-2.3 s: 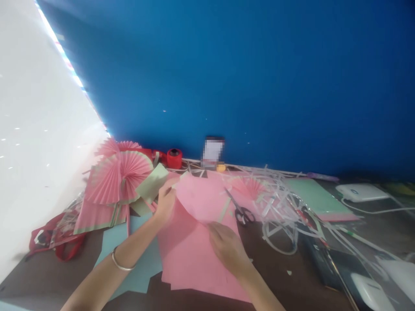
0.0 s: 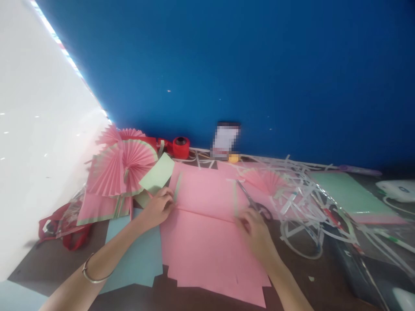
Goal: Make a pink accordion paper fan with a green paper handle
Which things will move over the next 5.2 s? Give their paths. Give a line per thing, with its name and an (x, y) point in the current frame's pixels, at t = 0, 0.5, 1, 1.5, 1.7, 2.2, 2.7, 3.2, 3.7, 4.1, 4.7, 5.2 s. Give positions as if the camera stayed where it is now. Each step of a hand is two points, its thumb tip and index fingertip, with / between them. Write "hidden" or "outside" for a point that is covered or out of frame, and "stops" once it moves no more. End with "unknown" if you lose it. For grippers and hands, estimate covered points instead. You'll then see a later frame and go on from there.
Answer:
left hand: (174, 202)/(171, 208) (175, 202)/(173, 205) (175, 202)/(173, 206) (174, 200)/(172, 205) (176, 198)/(173, 202) (180, 207)/(184, 204) (182, 216)/(197, 208) (182, 216)/(197, 207) (185, 221)/(199, 209) (193, 224)/(201, 211) (191, 222)/(199, 209) (186, 218)/(192, 200)
right hand: (237, 217)/(238, 223) (236, 217)/(236, 217) (202, 237)/(199, 215) (203, 235)/(201, 212) (203, 235)/(201, 212) (204, 234)/(202, 210) (204, 234)/(201, 210) (205, 234)/(201, 211) (203, 237)/(202, 211) (202, 235)/(201, 210) (218, 239)/(226, 213) (240, 226)/(239, 221)

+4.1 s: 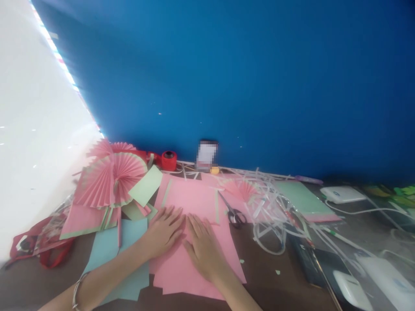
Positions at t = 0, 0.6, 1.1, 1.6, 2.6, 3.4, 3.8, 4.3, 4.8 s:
left hand: (179, 230)/(187, 217) (177, 229)/(185, 215) (173, 225)/(178, 208) (176, 228)/(180, 209) (200, 241)/(207, 222) (186, 228)/(196, 216) (167, 219)/(174, 204) (165, 209)/(168, 208) (166, 204)/(161, 210)
right hand: (187, 240)/(187, 216) (201, 243)/(208, 218) (220, 229)/(219, 225) (217, 225)/(217, 230) (215, 222)/(215, 223) (220, 241)/(213, 229) (218, 243)/(214, 229) (218, 239)/(215, 230) (221, 238)/(215, 230)

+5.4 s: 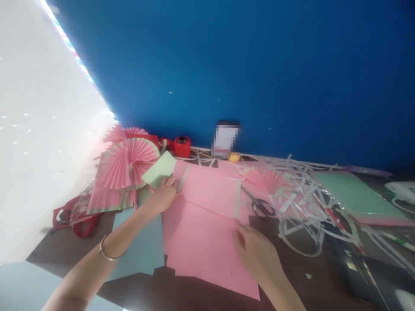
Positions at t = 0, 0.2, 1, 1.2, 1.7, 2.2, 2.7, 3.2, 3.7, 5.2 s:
pink paper sheet with green edge strips: (211, 193) (210, 193) (211, 193) (211, 193) (211, 192) (212, 191) (205, 226) (205, 226) (205, 228) (204, 232)
left hand: (179, 192)/(174, 197) (176, 187)/(174, 194) (178, 192)/(174, 192) (174, 190)/(173, 189) (175, 197)/(185, 197) (179, 195)/(182, 197) (186, 192)/(186, 195) (190, 195)/(193, 197) (178, 195)/(182, 199) (194, 201)/(196, 201)
right hand: (239, 230)/(233, 224) (239, 231)/(233, 224) (239, 231)/(234, 223) (238, 230)/(233, 223) (240, 228)/(235, 225) (236, 221)/(227, 217) (233, 203)/(231, 208) (222, 206)/(221, 208) (234, 209)/(227, 214) (217, 207)/(216, 209)

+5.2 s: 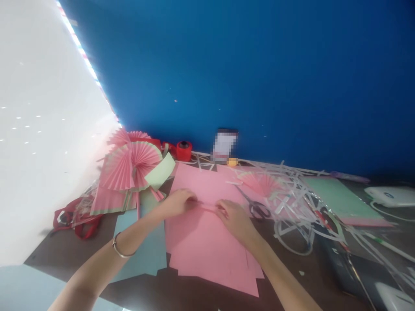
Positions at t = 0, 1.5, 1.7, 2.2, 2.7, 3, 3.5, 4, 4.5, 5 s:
pink paper sheet with green edge strips: (206, 233) (207, 231) (208, 232) (208, 232) (210, 236) (209, 234) (209, 234) (211, 240) stops
left hand: (195, 203)/(198, 203) (180, 205)/(184, 206) (180, 205)/(186, 205) (177, 211)/(181, 214) (199, 205)/(197, 205) (197, 206)/(197, 205) (222, 212)/(215, 215) (224, 216)/(213, 220) (214, 216)/(207, 217) (213, 217)/(206, 218)
right hand: (218, 209)/(216, 210) (228, 214)/(218, 212) (233, 216)/(222, 213) (240, 222)/(225, 215) (232, 213)/(233, 214) (235, 212)/(235, 214) (237, 211)/(237, 210) (225, 215)/(225, 216) (230, 215)/(229, 222) (221, 215)/(222, 221)

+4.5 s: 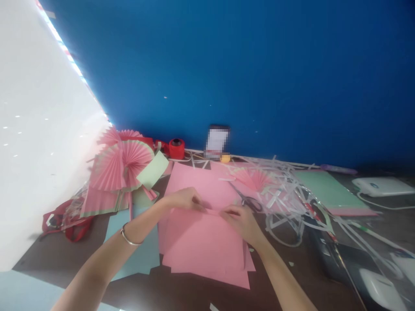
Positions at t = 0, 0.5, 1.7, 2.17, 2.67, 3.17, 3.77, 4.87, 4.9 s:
pink paper sheet with green edge strips: (205, 238) (206, 235) (203, 227) (210, 229) (216, 235) (216, 232) (204, 222) (204, 229) (204, 229)
left hand: (206, 212)/(200, 213) (205, 213)/(199, 214) (200, 192)/(198, 190) (205, 191)/(203, 193) (214, 196)/(209, 202) unknown
right hand: (223, 211)/(222, 217) (213, 211)/(215, 217) (210, 200)/(210, 205) (208, 197)/(209, 205) (217, 203)/(218, 210) (231, 215)/(231, 220) (240, 215)/(237, 215) (232, 208)/(231, 208) (232, 208)/(231, 209)

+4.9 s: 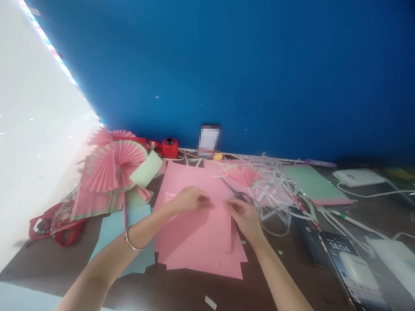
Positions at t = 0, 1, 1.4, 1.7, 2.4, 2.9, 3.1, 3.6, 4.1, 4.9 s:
pink paper sheet with green edge strips: (198, 225) (202, 230) (203, 229) (204, 228) (202, 226) (199, 222) (199, 222) (198, 223) (200, 187) (199, 188)
left hand: (213, 205)/(207, 206) (190, 207)/(184, 208) (179, 207)/(181, 204) (180, 200)/(183, 199) (180, 195)/(181, 194) (178, 184)/(182, 188) (180, 185)/(183, 187) (184, 191)/(186, 189) (182, 193)/(182, 195) (185, 198)/(176, 201)
right hand: (224, 203)/(224, 204) (225, 204)/(223, 208) (227, 205)/(225, 207) (228, 204)/(227, 205) (210, 204)/(209, 206) (210, 203)/(210, 205) (210, 203)/(210, 206) (210, 203)/(210, 206) (216, 204)/(209, 203) (203, 202)/(204, 208)

